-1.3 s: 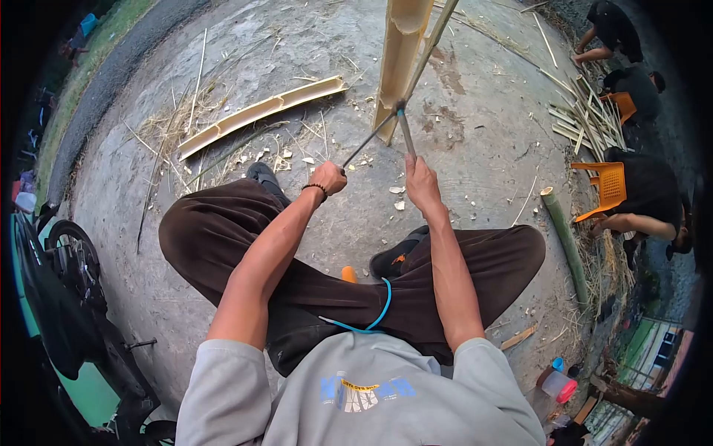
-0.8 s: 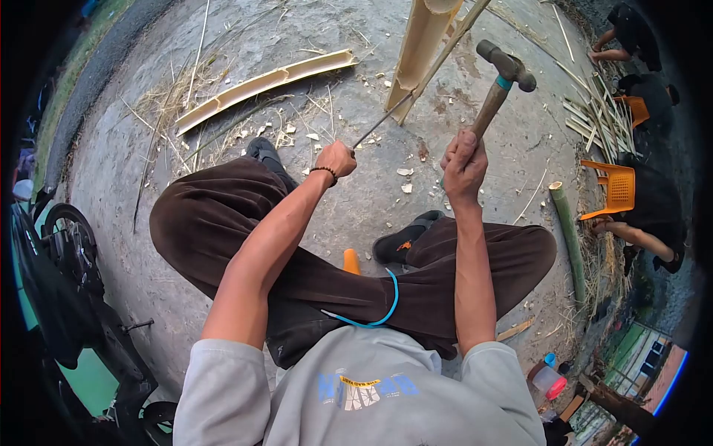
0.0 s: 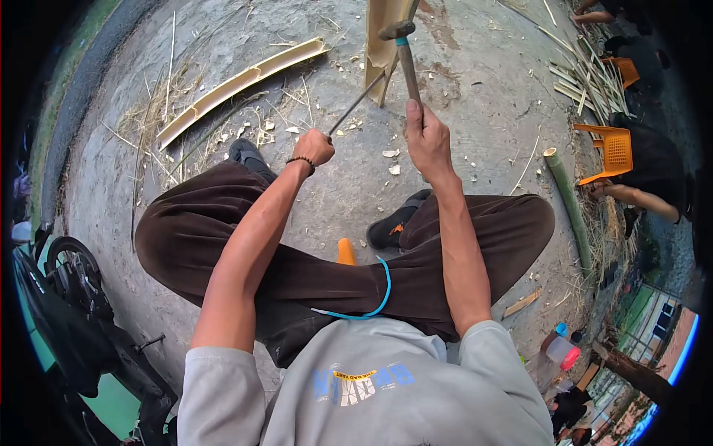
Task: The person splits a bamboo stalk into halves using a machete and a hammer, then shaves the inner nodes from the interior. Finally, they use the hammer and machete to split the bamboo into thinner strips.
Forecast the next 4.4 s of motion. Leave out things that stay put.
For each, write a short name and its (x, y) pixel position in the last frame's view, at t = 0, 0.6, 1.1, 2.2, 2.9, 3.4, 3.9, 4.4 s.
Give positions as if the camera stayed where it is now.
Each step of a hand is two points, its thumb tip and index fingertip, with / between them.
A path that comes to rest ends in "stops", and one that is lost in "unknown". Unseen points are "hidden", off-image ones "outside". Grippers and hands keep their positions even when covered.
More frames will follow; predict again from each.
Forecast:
hammer with wooden handle: (410, 78) (406, 85) (395, 119) (408, 70) (389, 119) (391, 115) (390, 105) (397, 96)
machete: (352, 108) (350, 111) (347, 116) (350, 115) (345, 123) (346, 121) stops
half bamboo stalk: (384, 39) (383, 38) outside outside outside outside outside outside
right hand: (409, 97)/(409, 117) (403, 101)/(406, 118) (392, 122)/(398, 138) (404, 97)/(400, 117) (398, 122)/(401, 135) (386, 110)/(390, 133) (397, 119)/(397, 147) (400, 108)/(395, 134)

